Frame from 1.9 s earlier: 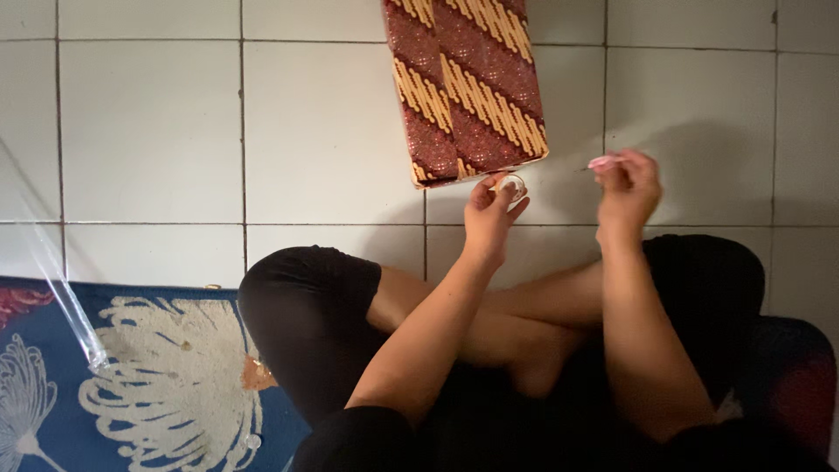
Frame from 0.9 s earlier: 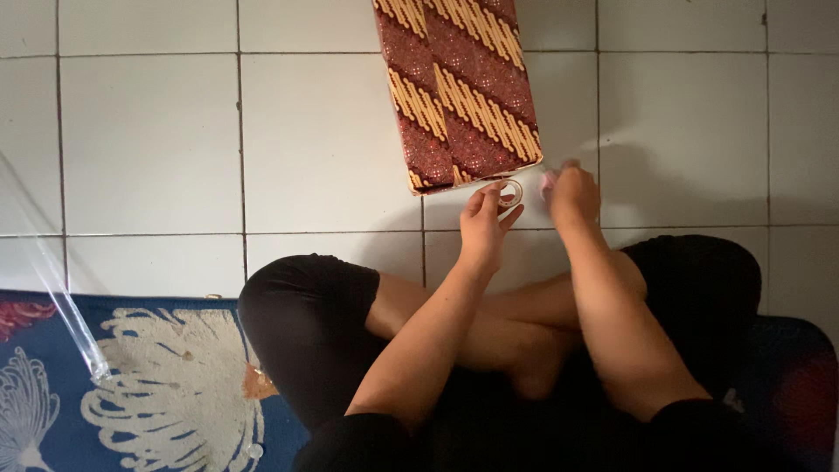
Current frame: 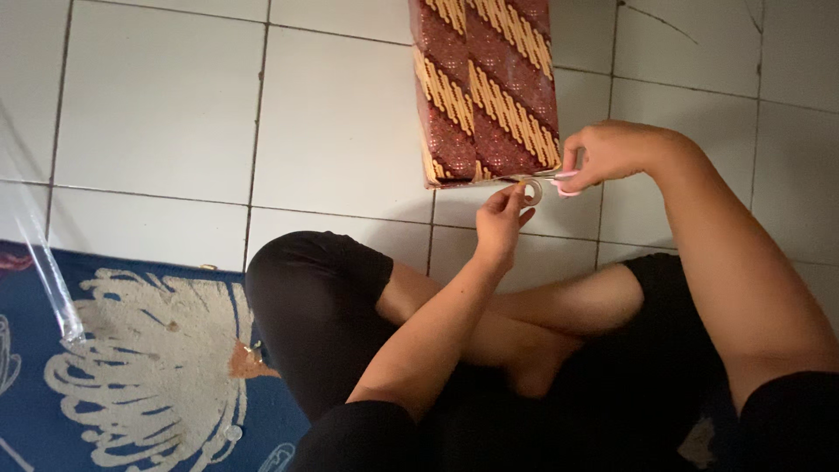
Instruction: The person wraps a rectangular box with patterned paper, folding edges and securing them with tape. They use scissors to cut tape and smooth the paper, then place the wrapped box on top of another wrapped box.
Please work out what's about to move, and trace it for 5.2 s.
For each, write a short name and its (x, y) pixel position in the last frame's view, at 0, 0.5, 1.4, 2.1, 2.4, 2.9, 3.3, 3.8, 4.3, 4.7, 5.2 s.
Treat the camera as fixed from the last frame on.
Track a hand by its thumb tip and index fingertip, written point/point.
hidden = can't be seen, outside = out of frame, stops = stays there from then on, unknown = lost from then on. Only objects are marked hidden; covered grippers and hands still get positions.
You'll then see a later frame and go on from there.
box in red and gold patterned wrapping paper: (485, 69) (485, 69) (485, 69) (482, 39) (481, 42) (485, 37) (488, 35) (491, 29) (497, 24) (526, 45) (505, 84)
small orange tape roll: (528, 191) (527, 192) (519, 210) (373, 157) (359, 147) (381, 124) (396, 123) (380, 123) (384, 114) (375, 101) (288, 88)
pink-handled scissors: (558, 178) (546, 174) (599, 199) (583, 210) stops
left hand: (520, 189)/(527, 190) (519, 189)/(522, 182) (507, 200)/(516, 202) (357, 164)/(369, 160) (347, 152)/(353, 149) (369, 134)/(372, 129) (381, 130)/(386, 125) (366, 131)/(369, 126) (370, 123)/(376, 117) (358, 108)/(364, 98) (271, 102)/(281, 86)
right hand: (563, 196)/(576, 179) (552, 181)/(566, 177) (592, 205)/(609, 207) (484, 164)/(534, 105) (503, 158)/(527, 112) (464, 165)/(499, 107) (465, 155)/(494, 114) (488, 147)/(497, 104) (575, 90)/(585, 75) (533, 150)/(533, 144) (422, 177)/(416, 159)

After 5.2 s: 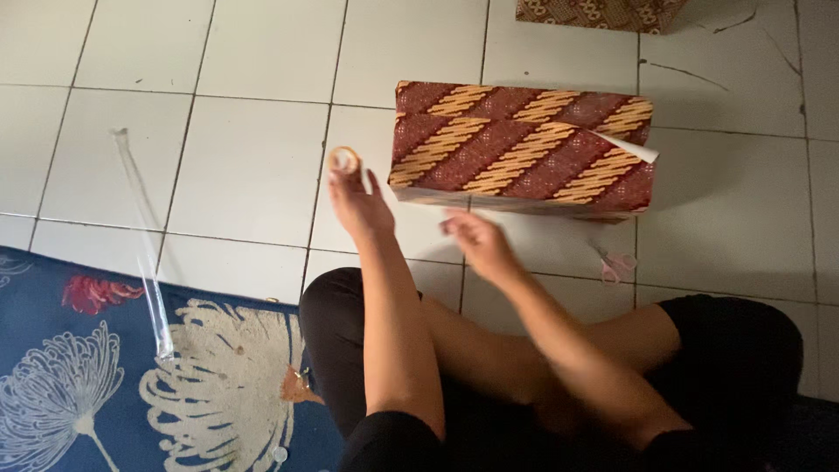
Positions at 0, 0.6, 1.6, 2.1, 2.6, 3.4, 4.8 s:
small orange tape roll: (343, 161) (506, 212) (424, 213) (431, 212) (457, 232) (487, 228) hidden
left hand: (330, 173)/(338, 160) (505, 219)/(506, 200) (423, 224)/(420, 208) (438, 224)/(432, 212) (468, 248)/(458, 243) (498, 247)/(486, 243) (427, 240)/(415, 236)
right hand: (454, 229)/(449, 214) (515, 208)/(510, 195) (443, 213)/(432, 205) (440, 216)/(442, 206) (455, 249)/(470, 232) (491, 243)/(502, 232) (440, 232)/(438, 238)

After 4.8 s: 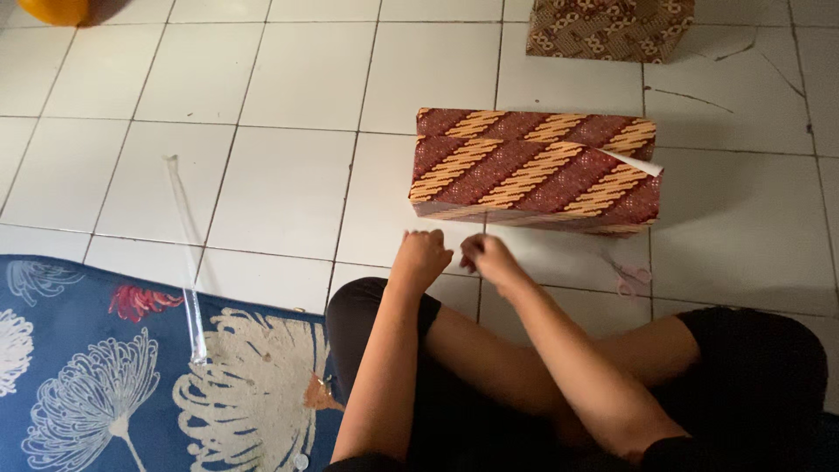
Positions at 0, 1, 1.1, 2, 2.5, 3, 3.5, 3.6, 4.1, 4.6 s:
box in red and gold patterned wrapping paper: (535, 169) (535, 169) (535, 169) (536, 175) (562, 184) (615, 164) (591, 128) (587, 131) (596, 206) (605, 235)
left hand: (449, 251)/(438, 247) (447, 246)/(436, 239) (464, 244)/(428, 227) (423, 184)/(398, 169) (552, 271)/(483, 184) (560, 210)/(506, 142) (532, 152)/(491, 101) (523, 155)/(490, 105) (520, 230)/(502, 192) (477, 251)/(506, 156)
right hand: (462, 244)/(461, 251) (468, 255)/(470, 248) (499, 258)/(499, 253) (635, 219)/(627, 231) (577, 180)/(577, 182) (509, 150)/(541, 167) (797, 63)/(712, 74) (754, 99)/(675, 104) (663, 261)/(667, 219) (781, 266)/(702, 217)

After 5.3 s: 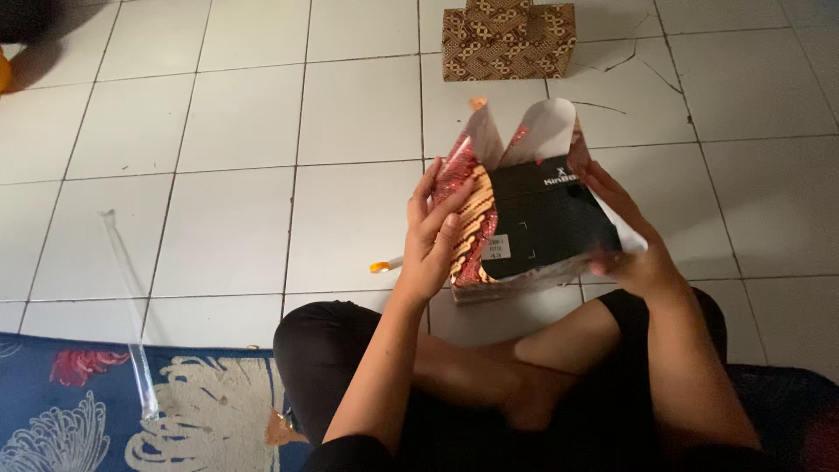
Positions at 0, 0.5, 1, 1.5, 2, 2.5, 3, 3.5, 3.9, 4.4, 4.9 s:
box in red and gold patterned wrapping paper: (531, 220) (497, 176) (518, 180) (510, 174) (526, 172) (529, 171) (548, 156) (537, 161) (537, 166) (527, 174) (525, 176)
left hand: (455, 216)/(463, 186) (501, 267)/(453, 228) (440, 230)/(388, 143) (452, 206)/(422, 157) (472, 202)/(443, 159) (489, 219)/(424, 151) (493, 203)/(463, 136) (515, 211)/(437, 150) (511, 211)/(454, 159) (497, 193)/(435, 157) (493, 196)/(437, 152)
right hand: (590, 273)/(585, 181) (567, 184)/(558, 172) (508, 269)/(600, 223) (564, 211)/(579, 202) (519, 193)/(622, 164) (514, 245)/(529, 240) (500, 238)/(509, 220) (557, 198)/(656, 159) (552, 201)/(607, 162) (558, 188)/(607, 150) (557, 186)/(608, 141)

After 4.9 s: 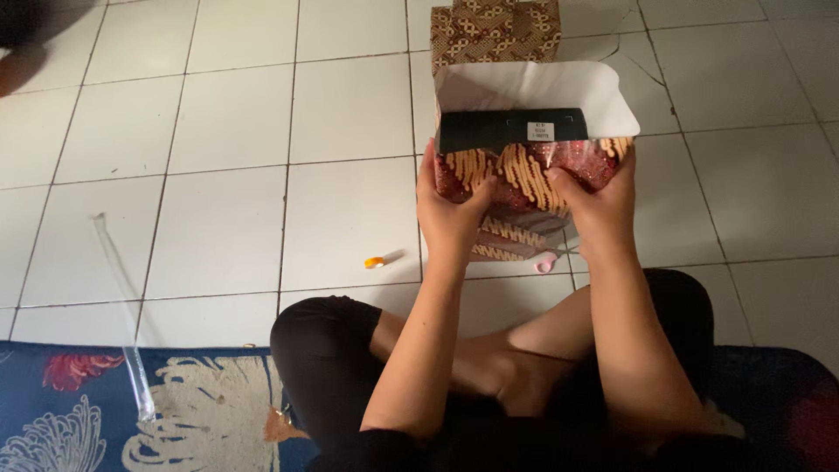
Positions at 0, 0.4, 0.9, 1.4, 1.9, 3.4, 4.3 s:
left hand: (490, 181)/(434, 140) (488, 181)/(428, 141) (490, 183)/(433, 142) (493, 190)/(433, 152) (514, 215)/(421, 150) (514, 182)/(453, 170) (504, 177)/(426, 132)
right hand: (552, 171)/(600, 125) (513, 161)/(502, 121) (483, 170)/(484, 153) (498, 176)/(495, 161) (511, 183)/(511, 161) (504, 155)/(529, 149) (563, 156)/(591, 123)

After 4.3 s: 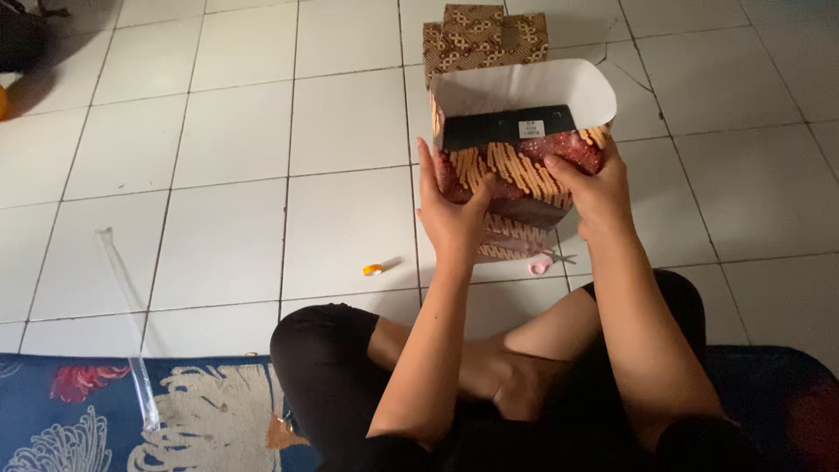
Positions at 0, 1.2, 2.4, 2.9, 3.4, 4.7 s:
box in red and gold patterned wrapping paper: (515, 161) (498, 161) stops
left hand: (491, 179)/(416, 139) (488, 183)/(454, 136) (450, 172)/(428, 141) (468, 178)/(473, 134) (493, 172)/(470, 137) (515, 187)/(473, 128)
right hand: (547, 159)/(572, 128) (539, 170)/(532, 136) (542, 181)/(490, 171) (535, 177)/(498, 171) (541, 174)/(560, 126) (546, 170)/(528, 154)

